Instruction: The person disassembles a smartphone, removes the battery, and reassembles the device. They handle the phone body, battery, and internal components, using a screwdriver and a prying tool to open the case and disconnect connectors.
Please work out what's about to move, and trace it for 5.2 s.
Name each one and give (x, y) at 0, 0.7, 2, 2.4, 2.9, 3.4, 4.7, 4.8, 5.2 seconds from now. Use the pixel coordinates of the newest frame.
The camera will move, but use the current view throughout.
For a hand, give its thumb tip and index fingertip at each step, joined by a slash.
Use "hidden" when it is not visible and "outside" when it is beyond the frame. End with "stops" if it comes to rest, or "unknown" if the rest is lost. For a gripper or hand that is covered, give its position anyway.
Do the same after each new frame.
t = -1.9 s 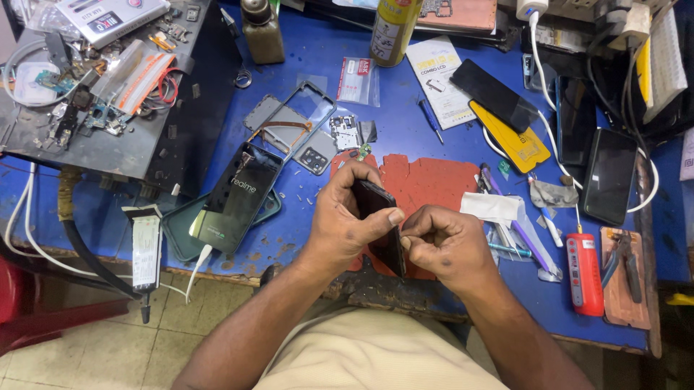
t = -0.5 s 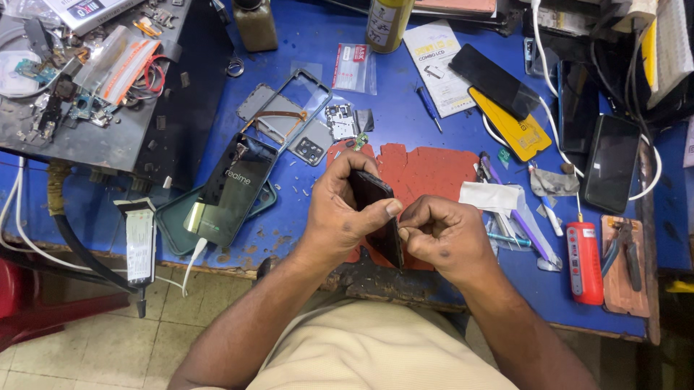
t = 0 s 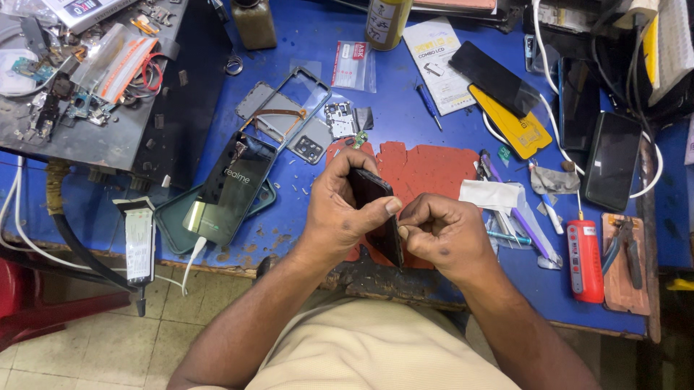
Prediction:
black Vivo smartphone with exposed battery: (378, 217) (376, 214) (400, 234) (401, 234) (386, 227) (403, 217) (404, 223) stops
left hand: (396, 202)/(373, 178) (389, 200)/(367, 175) (375, 266)/(363, 266) (370, 258)/(357, 263) (362, 225)/(361, 207) (389, 199)/(385, 183) (393, 192)/(402, 177) stops
right hand: (409, 233)/(409, 232) (403, 232)/(403, 225) (416, 247)/(418, 244) (415, 246)/(413, 241) (397, 239)/(405, 226) (420, 217)/(419, 215) (425, 212)/(426, 210) stops

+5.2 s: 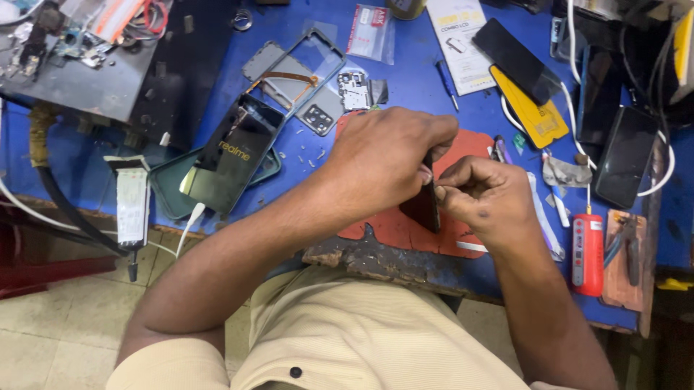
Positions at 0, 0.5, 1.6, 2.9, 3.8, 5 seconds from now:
black Vivo smartphone with exposed battery: (424, 199) (430, 200) (432, 199) (432, 200) (439, 198) (418, 183)
left hand: (418, 166)/(428, 149) (426, 164)/(436, 151) (427, 162)/(437, 151) (428, 162)/(437, 151) (436, 169)/(442, 153) (400, 174)/(398, 156)
right hand: (440, 192)/(444, 191) (444, 193)/(446, 192) (444, 193)/(450, 193) (444, 192)/(449, 192) (447, 198)/(449, 196) outside

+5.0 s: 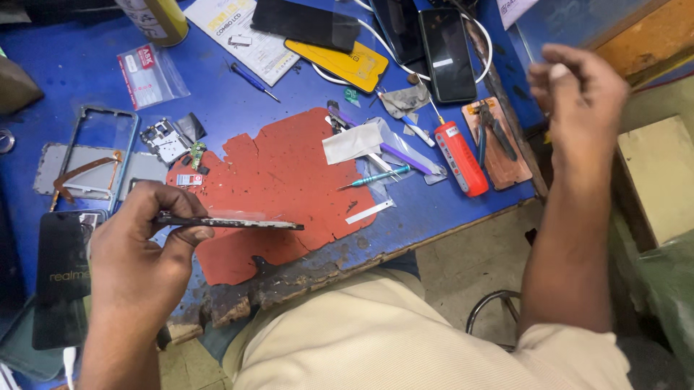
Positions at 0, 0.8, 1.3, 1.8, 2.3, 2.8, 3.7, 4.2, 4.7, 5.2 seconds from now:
black Vivo smartphone with exposed battery: (228, 222) (190, 211) (172, 184) (181, 199) (208, 221) (224, 254) (218, 252) (220, 299) (225, 311) (238, 310)
black charging cable: hidden hidden hidden (526, 219) (528, 207) (466, 213) (451, 235) (448, 233) (475, 224) (514, 202)
left hand: (205, 225)/(181, 214) (155, 218)/(119, 220) (115, 207)/(95, 213) (123, 218)/(106, 226) (147, 238)/(135, 234) (158, 269)/(151, 253) (165, 263)/(151, 251) (213, 347)/outside (221, 367)/outside (232, 352)/(194, 383)
right hand: (558, 69)/(548, 51) (468, 39)/(480, 24) (535, 132)/(544, 138) (478, 290)/(469, 287) (497, 279)/(491, 277) (353, 240)/(379, 217) (322, 240)/(341, 227) (323, 276)/(315, 252) (303, 256)/(298, 245) (305, 261)/(303, 251)

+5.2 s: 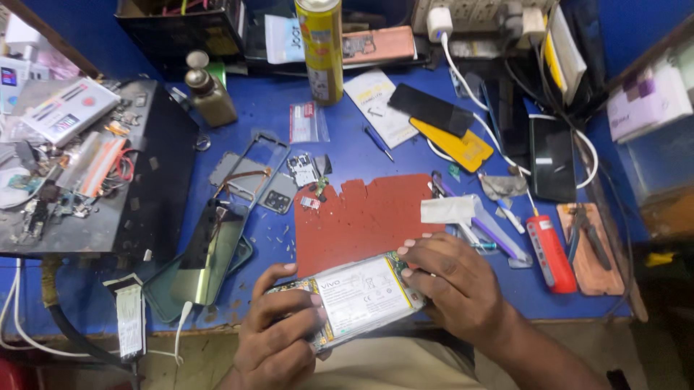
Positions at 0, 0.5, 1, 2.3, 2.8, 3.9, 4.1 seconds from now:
black Vivo smartphone with exposed battery: (347, 300) (350, 289) (358, 282) (362, 227) stops
black charging cable: (631, 287) (614, 321) hidden hidden (574, 316) (583, 305) (584, 306)
left hand: (332, 332)/(304, 343) (342, 324)/(307, 320) (337, 288)/(315, 272) (330, 218)/(328, 203) (331, 214)/(329, 200) stops
right hand: (406, 282)/(411, 271) (394, 284)/(405, 274) (389, 283)/(385, 264) (382, 273)/(381, 240) (383, 271)/(383, 241) (377, 272)/(377, 245) (378, 272)/(378, 246)

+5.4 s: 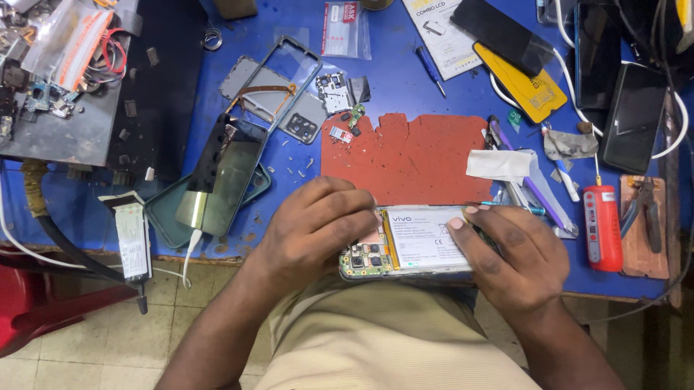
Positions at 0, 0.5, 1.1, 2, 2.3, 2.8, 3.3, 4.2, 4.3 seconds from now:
black Vivo smartphone with exposed battery: (418, 242) (411, 221) (399, 199) (400, 186) (399, 183) (391, 206) (397, 216) (384, 205) (380, 191)
black charging cable: (645, 305) (644, 306) (642, 303) (643, 304) (640, 302) (629, 300) (633, 300) (610, 308) (614, 302)
left hand: (373, 242)/(371, 216) (368, 226)/(373, 207) (364, 212)/(354, 192) (368, 195)/(364, 182) (367, 191)/(363, 184) (385, 252)/(336, 139) (391, 261)/(351, 144) (383, 230)/(340, 133) (387, 217)/(328, 125)
right hand: (464, 229)/(455, 221) (445, 229)/(445, 205) (440, 231)/(431, 204) (430, 227)/(431, 205) (425, 228)/(425, 201) (442, 217)/(430, 199) (398, 270)/(402, 192) (406, 242)/(404, 185) (423, 228)/(414, 190)

